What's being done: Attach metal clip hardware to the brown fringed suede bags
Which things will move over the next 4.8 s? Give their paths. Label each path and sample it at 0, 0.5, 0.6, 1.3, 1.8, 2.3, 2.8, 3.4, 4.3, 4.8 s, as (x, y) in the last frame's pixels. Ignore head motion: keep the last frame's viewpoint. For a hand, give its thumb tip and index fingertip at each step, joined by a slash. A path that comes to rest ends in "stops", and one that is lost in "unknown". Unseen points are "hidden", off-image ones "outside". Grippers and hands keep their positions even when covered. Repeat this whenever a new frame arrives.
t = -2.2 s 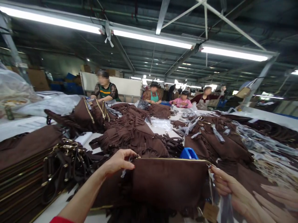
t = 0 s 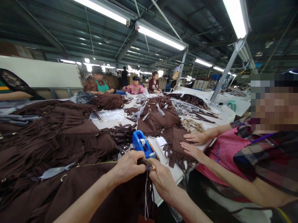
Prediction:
brown fringed suede bag with hang tag: (121, 197) (114, 203) (114, 202) (115, 191) (97, 196) (81, 212) (108, 203) (128, 200) (134, 179) (136, 177)
plastic-wrapped strap with metal clip: hidden (175, 220) (174, 221) (167, 212) (156, 218) outside outside hidden hidden hidden
left hand: (144, 167)/(142, 168) (142, 171)/(140, 170) (141, 169)/(141, 169) (134, 155)/(134, 154) (71, 184)/(71, 182) outside/(57, 202) (98, 191)/(101, 185) (143, 177)/(147, 179) (159, 177)/(161, 181) (164, 177)/(164, 184)
right hand: (151, 169)/(147, 170) (148, 166)/(144, 169) (147, 167)/(145, 169) (156, 169)/(150, 167) (117, 196)/(116, 188) (112, 183)/(112, 181) (122, 178)/(119, 181) (155, 181)/(149, 179) (168, 187)/(163, 186) (172, 189)/(166, 190)

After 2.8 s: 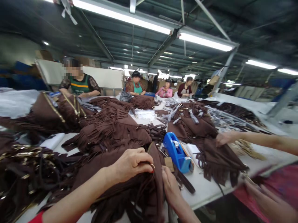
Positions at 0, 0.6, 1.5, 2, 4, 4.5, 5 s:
brown fringed suede bag with hang tag: (154, 183) (172, 187) (172, 173) (173, 172) (159, 175) (202, 180) (217, 196)
left hand: (151, 169)/(152, 166) (186, 173)/(190, 177) (198, 182)/(200, 186) (203, 184)/(203, 190) unknown
right hand: (163, 168)/(157, 170) (198, 182)/(189, 178) (209, 195)/(202, 192) (213, 200)/(204, 198) (180, 157)/(176, 152) (218, 173)/(209, 166) (247, 180)/(239, 174)

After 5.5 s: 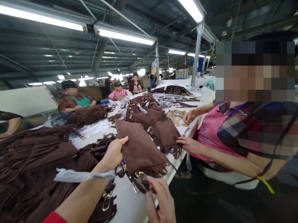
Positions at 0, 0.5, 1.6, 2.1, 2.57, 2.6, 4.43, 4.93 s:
brown fringed suede bag with hang tag: (140, 149) (145, 145) (154, 152) (166, 149) (163, 120) (162, 120) (173, 107) (173, 107)
brown fringed suede bag: (167, 133) (167, 133) (167, 133) (167, 133) hidden hidden (168, 143) (167, 139)
plastic-wrapped strap with metal clip: (81, 176) (98, 169) hidden hidden (165, 166) (168, 165) hidden hidden
left hand: (129, 139)/(133, 137) (133, 137)/(137, 135) (147, 156)/(147, 153) (157, 157)/(158, 156) (159, 116)/(156, 113) (159, 116)/(156, 113) unknown
right hand: (149, 192)/(147, 178) (149, 170)/(147, 170) (165, 135)/(161, 136) (170, 127)/(167, 127) (183, 128)/(180, 126) (182, 134)/(179, 132) (168, 117)/(157, 123) (181, 125)/(174, 126)

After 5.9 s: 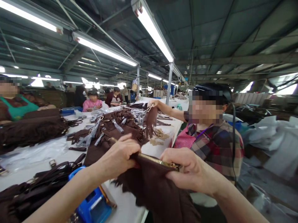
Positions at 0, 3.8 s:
brown fringed suede bag: (154, 189) (133, 210)
right hand: (168, 175)/(168, 176) (161, 191)/(162, 174)

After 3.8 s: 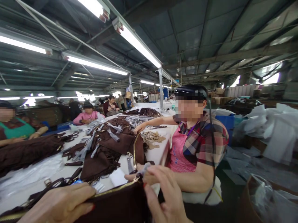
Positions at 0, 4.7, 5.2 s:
right hand: (147, 188)/(147, 172) (139, 149)/(141, 144) unknown

